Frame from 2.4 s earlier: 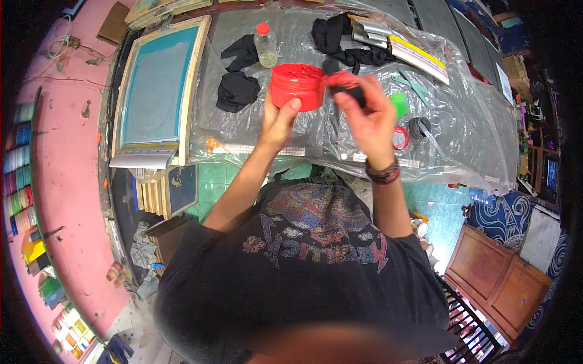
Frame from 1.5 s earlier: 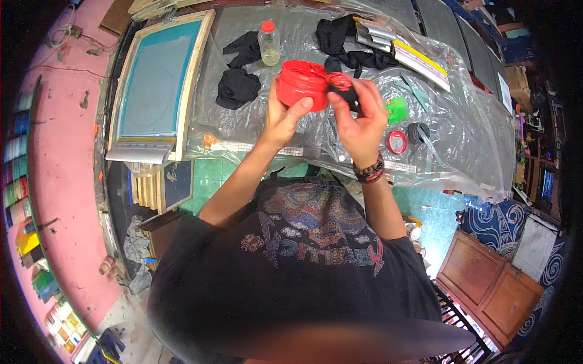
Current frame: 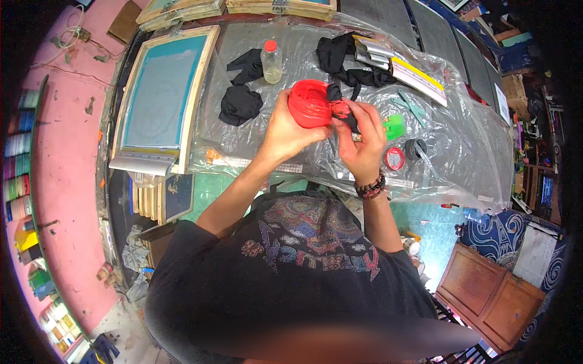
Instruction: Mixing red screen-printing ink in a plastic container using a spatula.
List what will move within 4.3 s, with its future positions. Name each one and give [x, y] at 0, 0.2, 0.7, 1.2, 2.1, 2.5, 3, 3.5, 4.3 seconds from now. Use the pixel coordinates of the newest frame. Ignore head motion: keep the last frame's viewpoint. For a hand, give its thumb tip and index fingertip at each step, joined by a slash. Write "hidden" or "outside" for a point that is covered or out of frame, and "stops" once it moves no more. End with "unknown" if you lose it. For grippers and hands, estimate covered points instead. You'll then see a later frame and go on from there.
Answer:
red ink jar: [311, 103] [317, 99] [319, 108] [314, 98] [303, 101] [298, 100] [296, 97] [301, 103] [318, 122]
black rag stained with red ink: [343, 111] [357, 104] [361, 104] [354, 105] [342, 104] [335, 110] [331, 111] [384, 94] [349, 74]
left hand: [333, 131]/[307, 90] [332, 126]/[303, 83] [335, 137]/[311, 92] [327, 124]/[297, 82] [325, 119]/[279, 84] [311, 113]/[274, 84] [306, 108]/[286, 87] [315, 124]/[281, 82] [328, 140]/[313, 103]
right hand: [341, 117]/[347, 100] [348, 110]/[354, 96] [352, 110]/[354, 100] [348, 110]/[350, 99] [333, 115]/[339, 103] [332, 116]/[333, 102] [336, 117]/[333, 104] [388, 111]/[394, 88] [353, 91]/[359, 65]

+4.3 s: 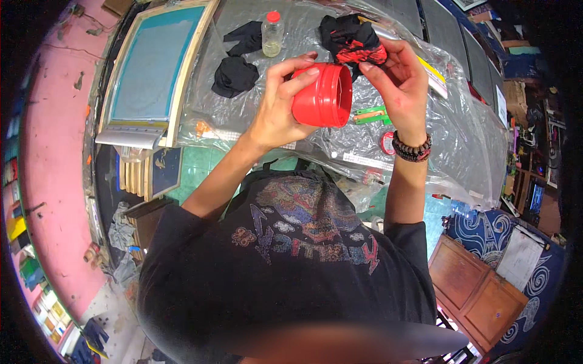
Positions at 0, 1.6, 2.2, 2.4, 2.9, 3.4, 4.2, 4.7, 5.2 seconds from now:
red ink jar: [322, 95] [324, 111] [318, 131] [320, 134] [317, 132] [316, 133] [277, 77] [277, 77] [270, 71]
black rag stained with red ink: [359, 48] [352, 60] [344, 74] [342, 78] [347, 76] [316, 109] [341, 36] [317, 38] [324, 58]
left hand: [329, 115]/[320, 72] [325, 144]/[322, 76] [307, 169]/[326, 100] [305, 163]/[327, 103] [285, 121]/[325, 109] [284, 93]/[332, 117] [235, 59]/[319, 67] [249, 58]/[308, 65] [245, 63]/[294, 60]
right hand: [362, 66]/[370, 41] [358, 78]/[366, 56] [349, 89]/[353, 61] [349, 91]/[354, 60] [354, 99]/[357, 62] [333, 122]/[323, 97] [353, 44]/[355, 29] [322, 51]/[329, 34] [317, 78]/[335, 59]

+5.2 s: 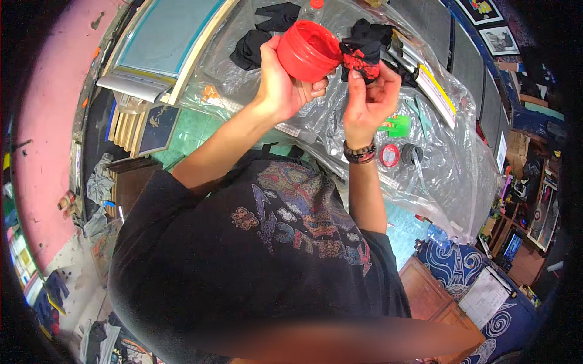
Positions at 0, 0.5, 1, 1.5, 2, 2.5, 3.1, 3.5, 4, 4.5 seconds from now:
red ink jar: [309, 51] [315, 56] [303, 76] [302, 92] [297, 97] stops
black rag stained with red ink: [363, 56] [371, 71] [418, 150] [380, 240] [349, 203] [335, 180] hidden hidden hidden hidden
red jar lid: [389, 155] [389, 155] [389, 155] [389, 155] [389, 155] [389, 155] [389, 155] [388, 154] [352, 131] [308, 99]
left hand: [281, 37]/[331, 49] [299, 53]/[303, 40] [284, 58]/[309, 72] [287, 75]/[292, 88] [256, 82]/[266, 89] [246, 116]/[250, 115] [246, 129]/[243, 119] [248, 107]/[246, 98] [271, 82]/[275, 80] [275, 81]/[282, 87]
right hand: [350, 73]/[373, 60] [385, 85]/[390, 72] [420, 165]/[425, 159] [381, 242]/[385, 243] [349, 205]/[353, 200] [336, 181]/[333, 179] [391, 179]/[399, 179] [375, 152]/[403, 157] [343, 141]/[372, 122] [304, 111]/[320, 78]

